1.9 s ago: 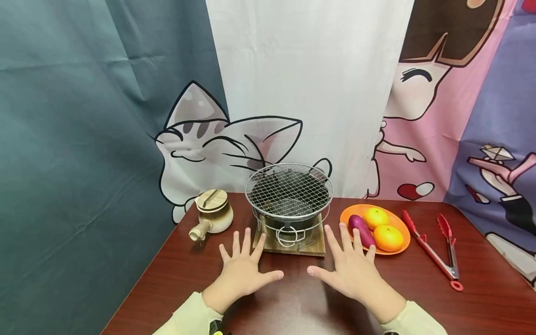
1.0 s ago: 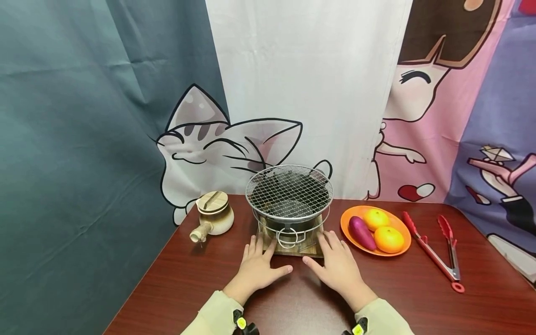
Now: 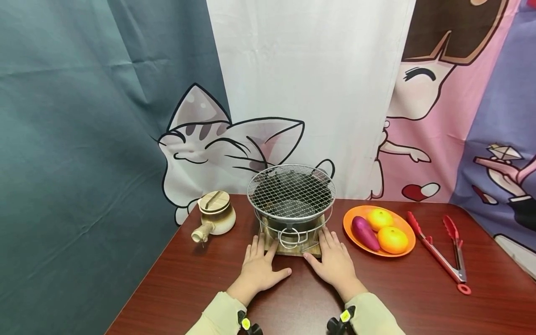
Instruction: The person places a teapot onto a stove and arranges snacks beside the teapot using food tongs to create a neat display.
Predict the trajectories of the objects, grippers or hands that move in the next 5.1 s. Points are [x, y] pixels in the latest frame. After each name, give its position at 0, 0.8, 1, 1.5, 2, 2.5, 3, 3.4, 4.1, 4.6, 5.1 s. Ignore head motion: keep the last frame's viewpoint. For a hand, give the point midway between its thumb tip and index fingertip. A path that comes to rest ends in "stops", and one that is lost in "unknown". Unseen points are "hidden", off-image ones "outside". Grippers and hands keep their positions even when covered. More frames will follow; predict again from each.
right hand: [312, 243] [311, 243] [311, 243] [311, 254] [305, 258] stops

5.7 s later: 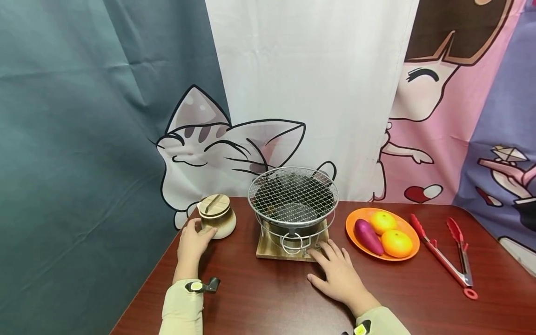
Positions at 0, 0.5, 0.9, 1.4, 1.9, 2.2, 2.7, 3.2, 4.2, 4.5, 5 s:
ceramic side-handled teapot with wooden lid: [217, 218] [217, 217] [217, 217] [217, 218] [217, 217] [217, 217] [217, 214] [215, 206] [212, 199] stops
left hand: [205, 225] [206, 229] [205, 232] [206, 233] [205, 233] [204, 231] [205, 228] [201, 221] [197, 216] stops

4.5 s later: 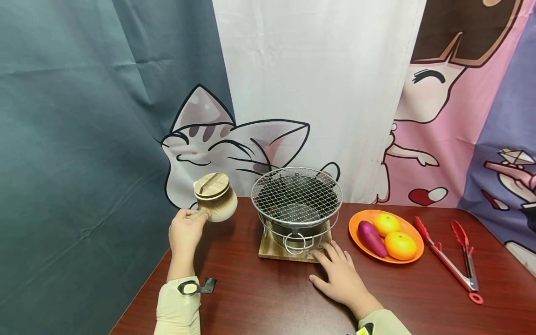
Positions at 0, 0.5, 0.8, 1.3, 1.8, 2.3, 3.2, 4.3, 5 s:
ceramic side-handled teapot with wooden lid: [215, 198] [214, 195] [214, 192] [214, 190] [214, 188] [216, 185] [237, 169] [268, 150] [274, 155]
left hand: [200, 214] [199, 212] [197, 211] [195, 210] [195, 209] [196, 207] [218, 184] [249, 160] [255, 164]

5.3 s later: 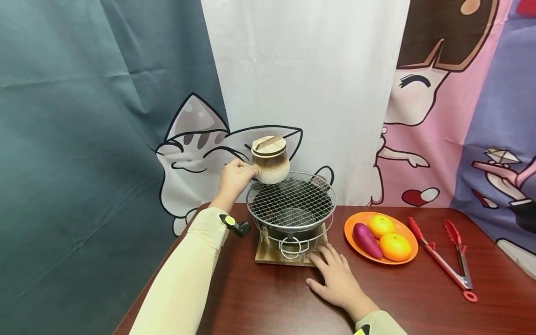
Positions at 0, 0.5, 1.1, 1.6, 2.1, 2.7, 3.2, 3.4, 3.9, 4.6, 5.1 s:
left hand: [253, 170] [256, 174] [257, 175] [255, 169] [240, 179] [243, 208] [251, 220] [250, 225] [267, 240] [282, 254] [286, 264]

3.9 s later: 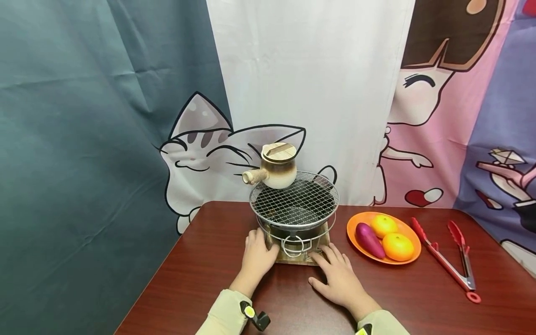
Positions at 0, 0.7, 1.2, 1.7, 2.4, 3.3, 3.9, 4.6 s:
left hand: [269, 238] [285, 253] [289, 262] [291, 266] stops

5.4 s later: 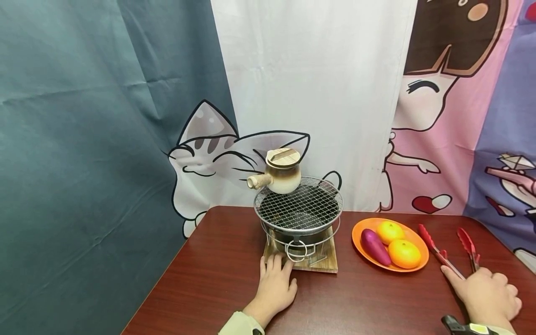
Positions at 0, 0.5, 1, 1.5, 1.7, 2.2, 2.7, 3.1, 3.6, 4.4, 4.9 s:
red and steel food tongs: [460, 266] [460, 266] [460, 264] [461, 259] [461, 255] [457, 250] [454, 249] [449, 249] [442, 251] [444, 261] [448, 262]
right hand: [468, 277] [467, 277] [467, 276] [465, 269] [464, 263] [461, 257] [459, 257] [454, 256] [452, 257] [464, 267] [468, 271]

